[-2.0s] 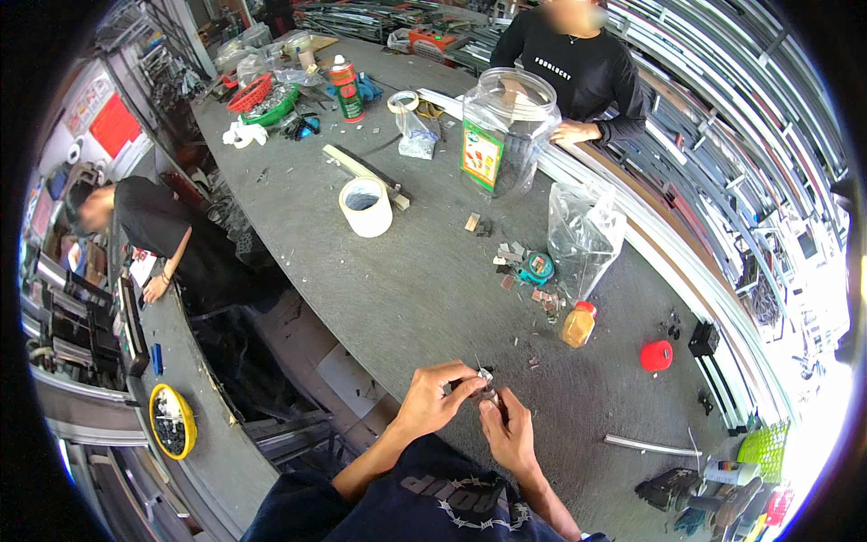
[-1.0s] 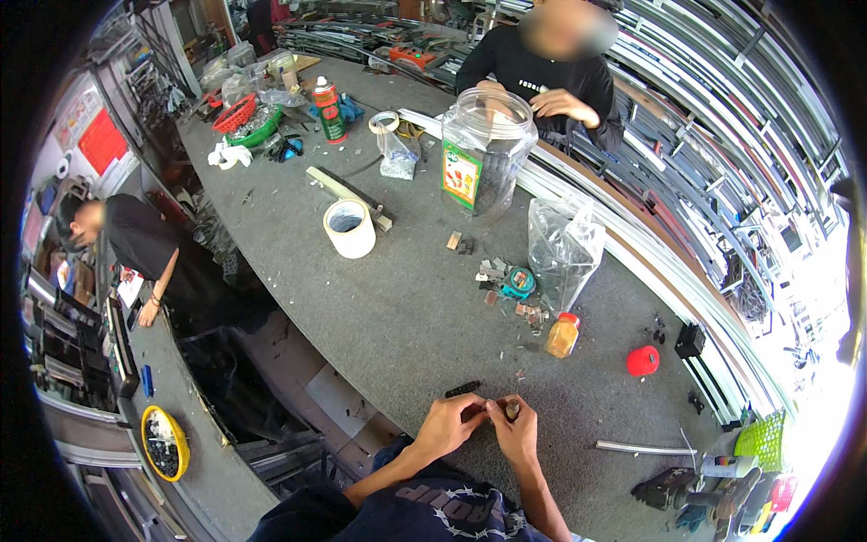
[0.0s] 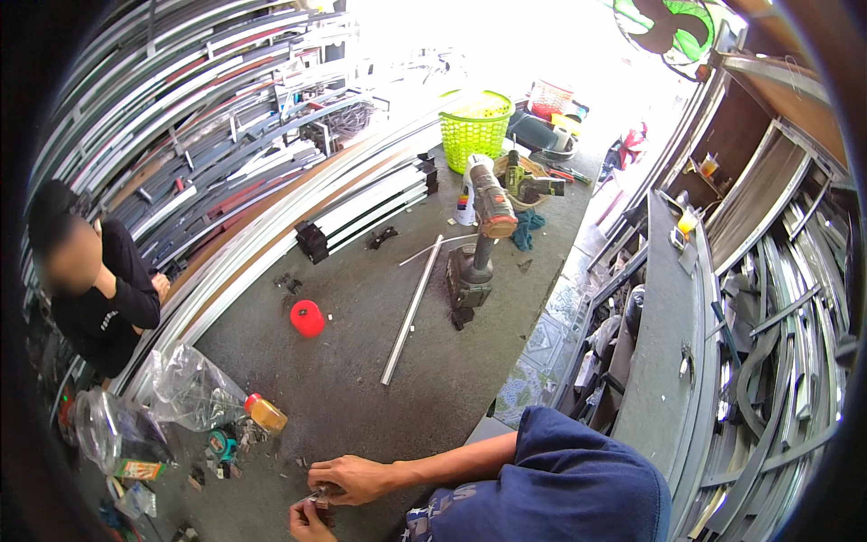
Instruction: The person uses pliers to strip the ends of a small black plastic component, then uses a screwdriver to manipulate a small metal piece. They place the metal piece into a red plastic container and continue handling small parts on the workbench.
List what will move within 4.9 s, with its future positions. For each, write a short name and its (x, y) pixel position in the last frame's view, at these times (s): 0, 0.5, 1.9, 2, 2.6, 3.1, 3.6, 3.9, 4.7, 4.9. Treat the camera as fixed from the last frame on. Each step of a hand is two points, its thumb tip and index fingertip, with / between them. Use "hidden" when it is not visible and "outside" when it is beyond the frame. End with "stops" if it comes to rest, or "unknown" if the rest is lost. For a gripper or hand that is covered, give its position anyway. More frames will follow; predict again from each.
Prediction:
small silver metal plate: (318, 501) (310, 488) (305, 481) (308, 473) (321, 470) (333, 469) (331, 459) (331, 460) (309, 467) (306, 467)
wooden-handled screwdriver: (329, 489) (323, 486) (327, 482) (328, 474) (332, 460) (334, 451) (343, 452) (371, 444) (529, 380) (543, 395)
left hand: (305, 499)/(314, 498) (303, 483)/(315, 490) (292, 478)/(299, 482) (297, 474)/(303, 477) (322, 469)/(323, 472) (324, 467)/(326, 469) (328, 462)/(330, 463) (326, 464)/(327, 465) (303, 469)/(305, 473) (299, 468)/(299, 473)
right hand: (329, 501)/(322, 487) (325, 492)/(321, 481) (328, 494)/(325, 486) (329, 487)/(327, 477) (330, 474)/(329, 463) (332, 463)/(328, 452) (338, 467)/(338, 462) (365, 460)/(366, 458) (518, 388)/(518, 385) (536, 403)/(537, 399)

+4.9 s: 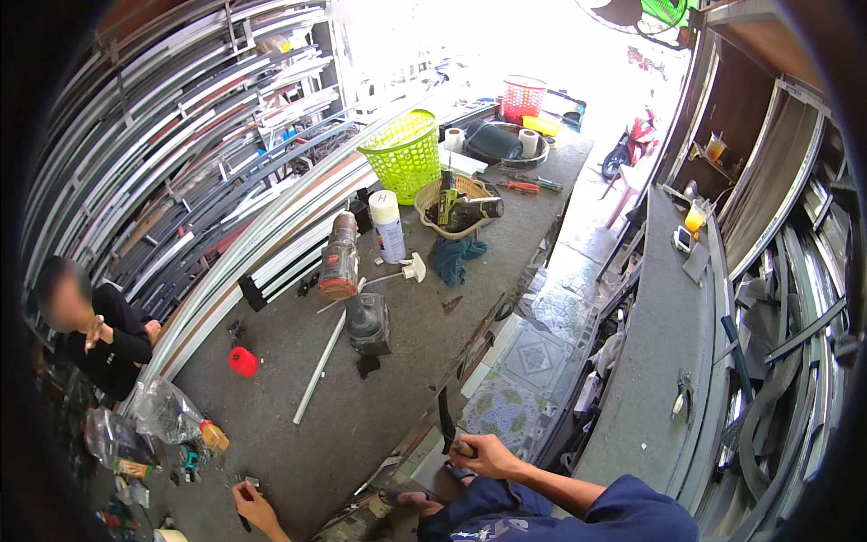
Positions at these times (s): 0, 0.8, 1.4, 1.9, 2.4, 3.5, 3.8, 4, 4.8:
small silver metal plate: (252, 482) (251, 480) (254, 482) (254, 478) (253, 480) (228, 384) (222, 385) stops
wooden-handled screwdriver: (463, 449) (505, 459) (509, 463) (513, 449) (489, 463) (245, 381) (246, 388) stops
left hand: (245, 482)/(247, 486) (246, 481)/(248, 486) (249, 482)/(250, 484) (256, 479)/(253, 483) (254, 480)/(251, 481) (231, 387)/(232, 387) (223, 389)/(225, 389) stops
right hand: (451, 457)/(458, 451) (494, 464)/(502, 464) (499, 464)/(507, 464) (500, 456)/(510, 456) (481, 476)/(494, 470) (248, 383)/(243, 369) (248, 391)/(241, 380) stops

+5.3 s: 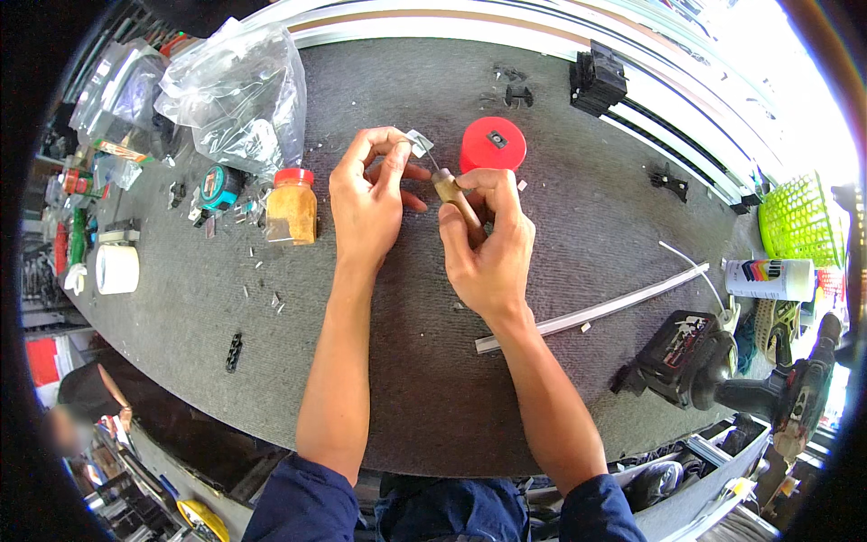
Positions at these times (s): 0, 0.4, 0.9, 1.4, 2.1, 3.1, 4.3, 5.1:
small silver metal plate: (419, 142) (402, 139) (392, 148) (408, 157) (421, 140) (399, 126) stops
wooden-handled screwdriver: (454, 199) (445, 204) (445, 206) (456, 225) (558, 155) (590, 172) (586, 160) (554, 195)
red plastic cap: (493, 146) (493, 146) (493, 146) (493, 146) (493, 146) (483, 156) (460, 158) (456, 157)
small black plastic clip: (497, 140) (497, 140) (497, 140) (497, 140) (497, 140) (497, 140) (493, 149) (496, 163)
left hand: (403, 143)/(407, 142) (392, 142)/(396, 139) (381, 145)/(387, 145) (397, 151)/(403, 152) (404, 152)/(403, 148) (478, 189)/(457, 128) (467, 191)/(453, 120) (460, 179)/(438, 105)
right hand: (454, 206)/(469, 188) (448, 210)/(463, 202) (443, 206)/(459, 212) (456, 225)/(468, 237) (547, 170)/(572, 160) (604, 164)/(597, 156) (596, 151)/(591, 148) (549, 181)/(543, 167)

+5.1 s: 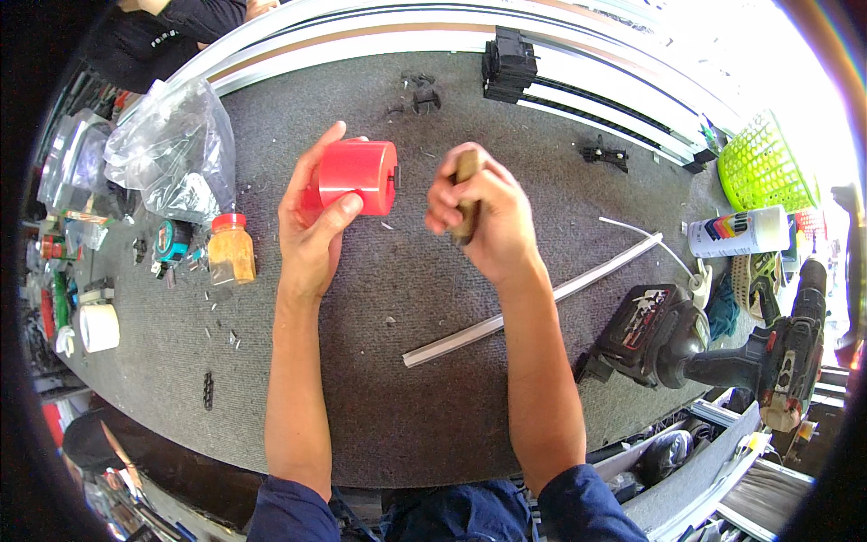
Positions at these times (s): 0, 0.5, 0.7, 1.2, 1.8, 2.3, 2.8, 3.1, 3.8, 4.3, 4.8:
wooden-handled screwdriver: (466, 194) (453, 184) (448, 180) (458, 179) (391, 172) (404, 173) (452, 176) (453, 175) (465, 214) (468, 198) (459, 208)
red plastic cap: (358, 178) (371, 180) (371, 175) (374, 181) (320, 177) (331, 182) (371, 178) (369, 178) (385, 176) (372, 166) (376, 169)
left hand: (363, 198)/(339, 130) (383, 211)/(352, 138) (385, 207)/(352, 138) (385, 206)/(356, 137) (288, 179)/(295, 144) (285, 176)/(314, 159) (365, 193)/(347, 136) (377, 204)/(351, 135) (396, 188)/(381, 138) (371, 162)/(368, 134) (376, 163)/(371, 134)
right hand: (457, 180)/(450, 168) (417, 174)/(414, 179) (410, 174)/(410, 177) (415, 165)/(416, 176) (364, 183)/(392, 194) (377, 194)/(384, 181) (417, 155)/(420, 197) (415, 161)/(419, 194) (441, 162)/(444, 173) (447, 154)/(446, 150) (430, 169)/(426, 161)

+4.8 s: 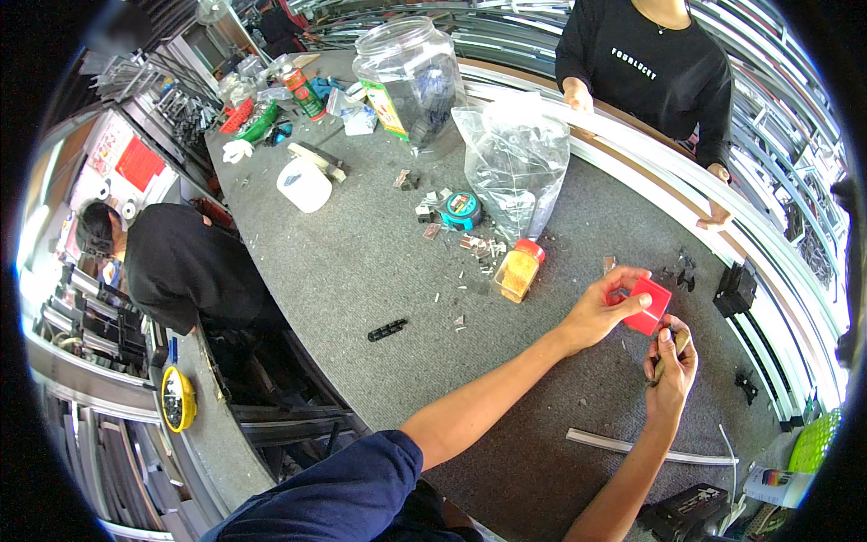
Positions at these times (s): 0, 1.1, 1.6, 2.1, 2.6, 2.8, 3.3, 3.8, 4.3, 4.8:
wooden-handled screwdriver: (662, 363) (681, 345) (696, 348) (693, 349) (692, 347) (690, 345) (693, 345) stops
red plastic cap: (646, 306) (631, 294) (618, 290) (622, 291) (625, 291) (625, 292) (627, 293) (627, 291) (632, 294) (633, 295)
left hand: (644, 301)/(648, 277) (612, 266)/(633, 274) (603, 255)/(629, 264) (610, 258)/(633, 268) (615, 267)/(633, 264) (617, 272)/(631, 262) (620, 277)/(630, 260) (619, 274)/(629, 258) (628, 288)/(633, 257) (625, 283)/(635, 257)
right hand: (667, 328)/(665, 320) (660, 331)/(659, 318) (649, 321)/(656, 310) (643, 319)/(655, 311) (642, 318)/(655, 309) (642, 317)/(650, 308) (648, 315)/(649, 307) (644, 318)/(651, 308) (651, 315)/(643, 322) (665, 314)/(648, 324)

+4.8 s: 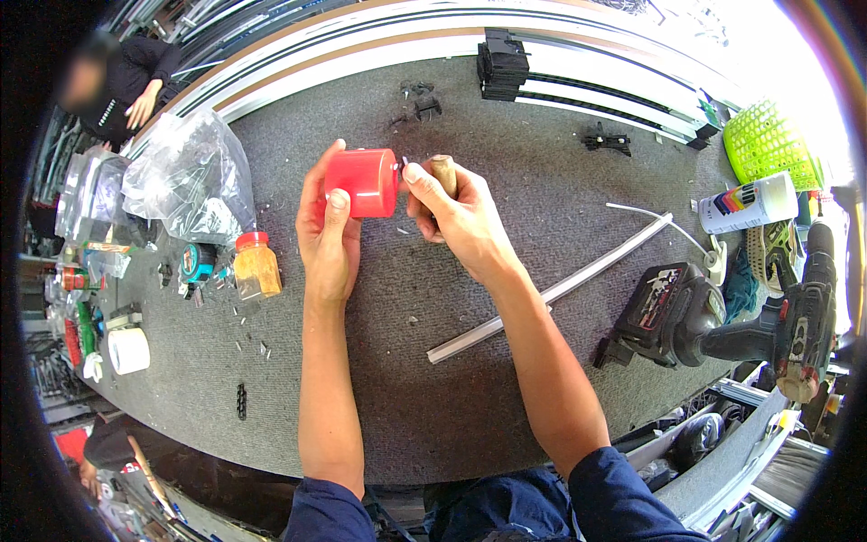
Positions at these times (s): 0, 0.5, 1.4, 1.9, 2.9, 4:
wooden-handled screwdriver: (443, 176) (483, 160) (425, 136) (427, 161) stops
red plastic cap: (362, 183) (330, 177) (327, 181) (341, 179) (352, 180) (351, 189)
small black plastic clip: (404, 165) (403, 177) (403, 177) (415, 191) (453, 162) (383, 183)
left hand: (332, 186)/(337, 148) (303, 181)/(300, 159) (311, 178)/(301, 165) (327, 175)/(315, 160) (336, 173)/(329, 158) (312, 179)/(340, 161)
right hand: (405, 168)/(406, 191) (454, 158)/(450, 164) (431, 197)/(418, 159) (426, 200)/(421, 186) (466, 162)/(453, 151) (385, 199)/(387, 174)

